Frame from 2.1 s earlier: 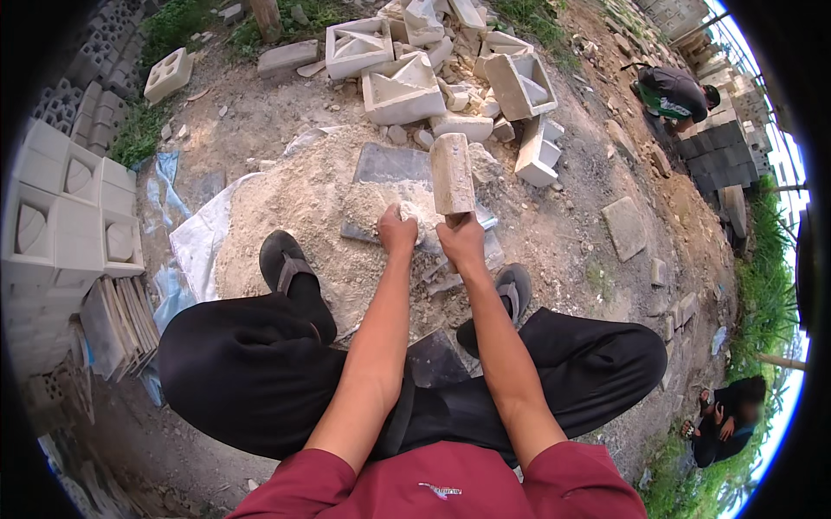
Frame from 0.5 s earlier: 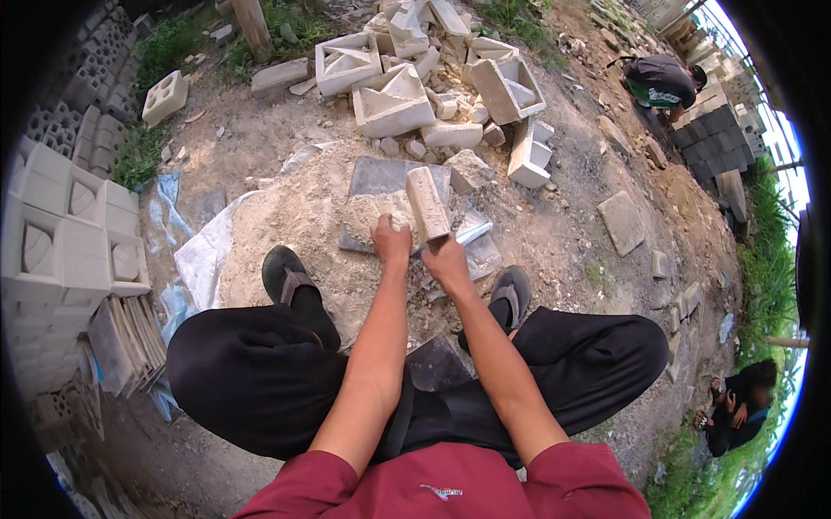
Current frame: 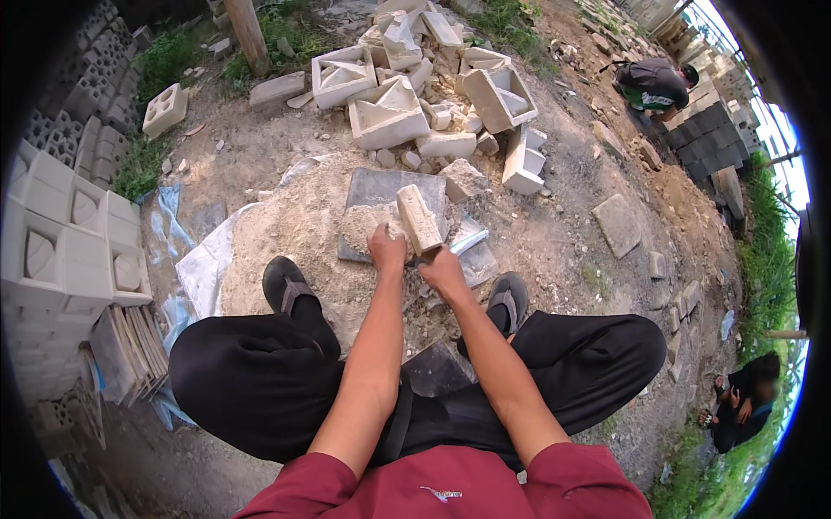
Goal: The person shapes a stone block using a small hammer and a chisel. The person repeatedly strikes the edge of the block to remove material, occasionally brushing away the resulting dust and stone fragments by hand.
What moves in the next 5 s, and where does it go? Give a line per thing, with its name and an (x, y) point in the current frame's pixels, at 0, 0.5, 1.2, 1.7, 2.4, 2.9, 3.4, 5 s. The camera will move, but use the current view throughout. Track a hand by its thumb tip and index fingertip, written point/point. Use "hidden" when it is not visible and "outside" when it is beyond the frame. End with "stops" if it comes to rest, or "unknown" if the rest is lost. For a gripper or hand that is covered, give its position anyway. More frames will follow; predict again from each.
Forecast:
wooden block mallet: (419, 222) (417, 223) (414, 205) (425, 205) (400, 212) (416, 208) (381, 220) (449, 225)
small pale stone fragment: (393, 231) (391, 231) (389, 230) (397, 234) (347, 224) (339, 226) (325, 223) (405, 227)
left hand: (401, 234)/(383, 223) (399, 235)/(384, 223) (397, 236)/(383, 223) (413, 244)/(386, 222) (357, 225)/(333, 230) (338, 223)/(333, 227) (316, 213)/(313, 218) (410, 237)/(394, 222)
right hand: (423, 262)/(437, 250) (422, 257)/(432, 247) (420, 247)/(434, 237) (426, 247)/(437, 243) (407, 253)/(424, 246) (417, 253)/(433, 245) (383, 264)/(406, 252) (429, 259)/(438, 264)

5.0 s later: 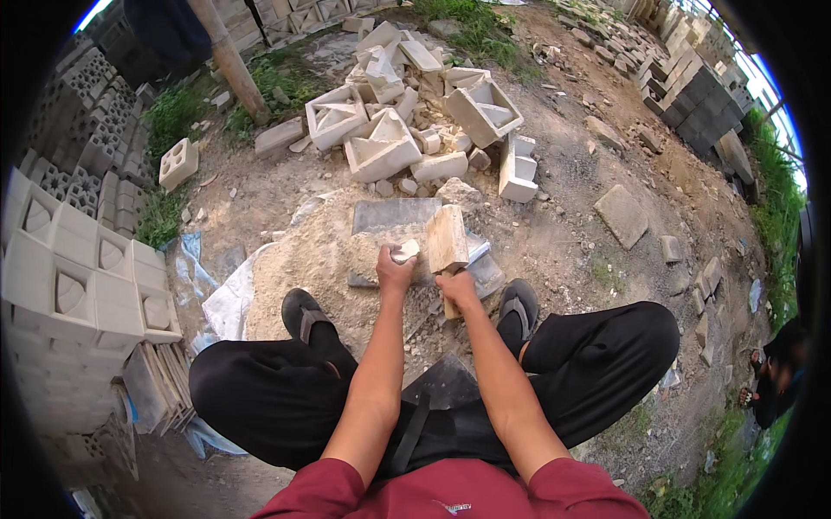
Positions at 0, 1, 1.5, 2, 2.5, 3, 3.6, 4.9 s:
wooden block mallet: (448, 243) (421, 240) (421, 245) (422, 243) (423, 246) (420, 244) stops
small pale stone fragment: (406, 250) (404, 269) (405, 269) (408, 268) (407, 272) stops
left hand: (412, 259)/(395, 247) (407, 264)/(399, 269) (408, 264)/(399, 267) (409, 265)/(401, 268) (405, 268)/(396, 273) stops

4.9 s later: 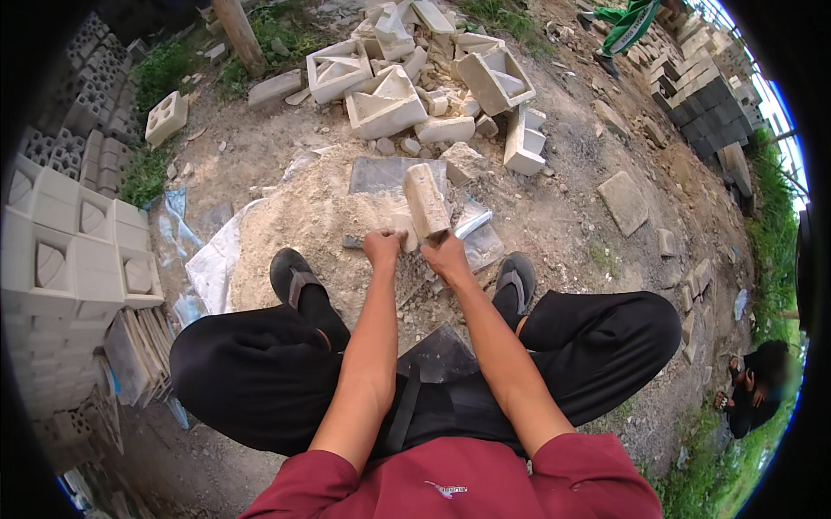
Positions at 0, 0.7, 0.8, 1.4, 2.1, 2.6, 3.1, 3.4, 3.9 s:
wooden block mallet: (426, 204) (422, 205) (444, 195) (416, 199) (451, 189) (435, 195) (434, 187) stops
small pale stone fragment: (405, 239) (401, 235) (407, 227) (358, 206) (395, 215) (396, 230) (406, 232) stops
left hand: (402, 232)/(394, 237) (407, 231)/(393, 234) (414, 230)/(395, 227) (354, 208)/(347, 213) (373, 209)/(395, 219) (407, 228)/(386, 224) (411, 237)/(396, 224) stops
right hand: (427, 244)/(440, 234) (426, 245)/(441, 236) (434, 239)/(448, 232) (412, 236)/(426, 232) (434, 228)/(441, 235) (433, 237)/(446, 227) stops

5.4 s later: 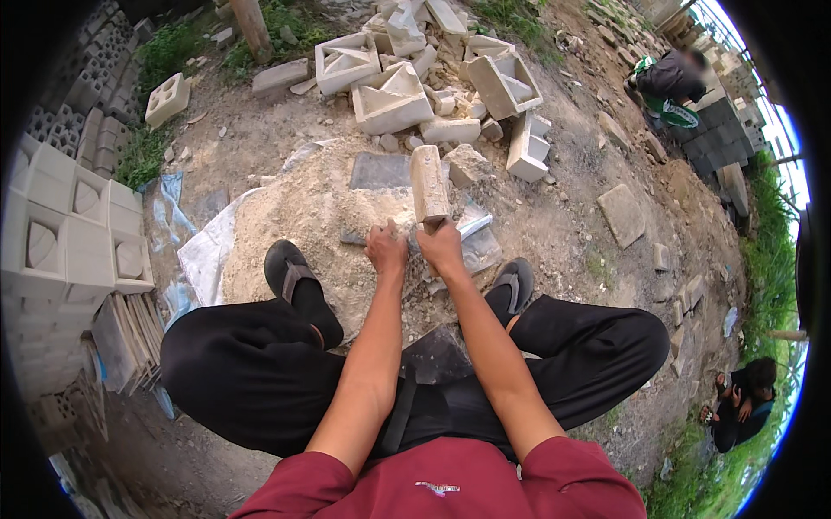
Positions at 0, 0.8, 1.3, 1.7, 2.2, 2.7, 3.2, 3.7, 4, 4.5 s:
wooden block mallet: (430, 187) (422, 189) (446, 191) (391, 198) (403, 193) (443, 197) (429, 194) (421, 201) (428, 179) (426, 177)
small pale stone fragment: (400, 228) (368, 201) (358, 201) (342, 197) (332, 204) (400, 222) stops
left hand: (406, 235)/(392, 222) (373, 206)/(358, 206) (361, 205)/(349, 207) (343, 202)/(335, 205) (332, 205)/(325, 207) (405, 229)/(393, 213) (403, 234)/(405, 217) (402, 234)/(395, 218) stops
right hand: (420, 230)/(434, 223) (416, 233)/(430, 231) (433, 236)/(449, 236) (385, 242)/(406, 236) (395, 235)/(418, 228) (430, 229)/(438, 228) (426, 233)/(442, 225) (431, 234)/(445, 223) (433, 223)/(443, 209) (433, 220)/(442, 209)

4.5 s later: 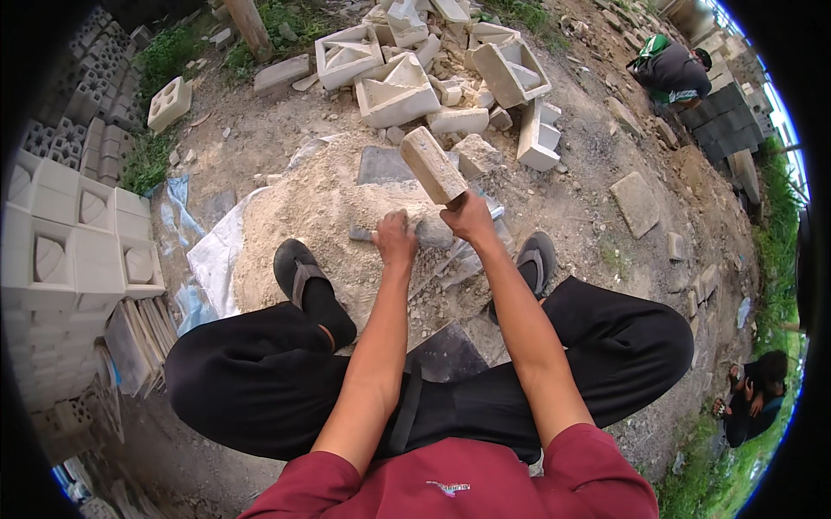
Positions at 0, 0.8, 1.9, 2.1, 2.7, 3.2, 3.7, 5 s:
wooden block mallet: (435, 169) (423, 176) (438, 167) (434, 194) (430, 188) (425, 182) (433, 190) (414, 193)
small pale stone fragment: (410, 222) (404, 222) (411, 218) (411, 217) (410, 222) (407, 221) (407, 220) (366, 213)
left hand: (412, 227)/(405, 212) (408, 228)/(402, 212) (410, 229)/(405, 211) (413, 227)/(407, 213) (408, 227)/(405, 213) (408, 228)/(404, 212) (411, 224)/(402, 210) (371, 211)/(356, 211)
right hand: (444, 212)/(452, 201) (444, 215)/(453, 204) (445, 212)/(453, 201) (447, 227)/(457, 214) (444, 224)/(454, 210) (442, 221)/(451, 208) (445, 230)/(458, 219) (424, 232)/(442, 219)

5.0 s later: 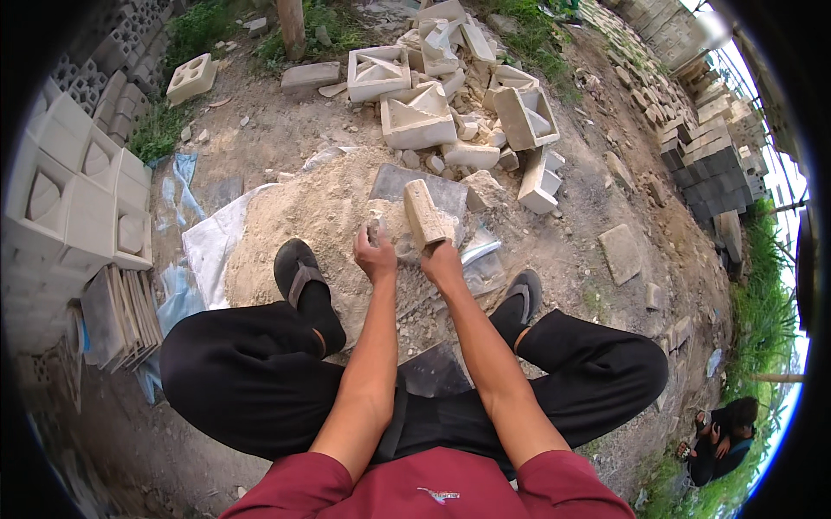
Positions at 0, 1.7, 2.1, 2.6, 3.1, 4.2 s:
wooden block mallet: (423, 215) (454, 204) (421, 207) (462, 205) (451, 206) (448, 208)
small pale stone fragment: (377, 226) (341, 219) (367, 224) (415, 235) stops
left hand: (382, 225)/(366, 223) (338, 222)/(335, 222) (366, 224)/(367, 228) (420, 244)/(408, 234) stops
right hand: (427, 254)/(445, 244) (440, 248)/(461, 240) (428, 248)/(442, 240) (455, 246)/(467, 240) (446, 247)/(459, 239) (444, 251)/(455, 239)

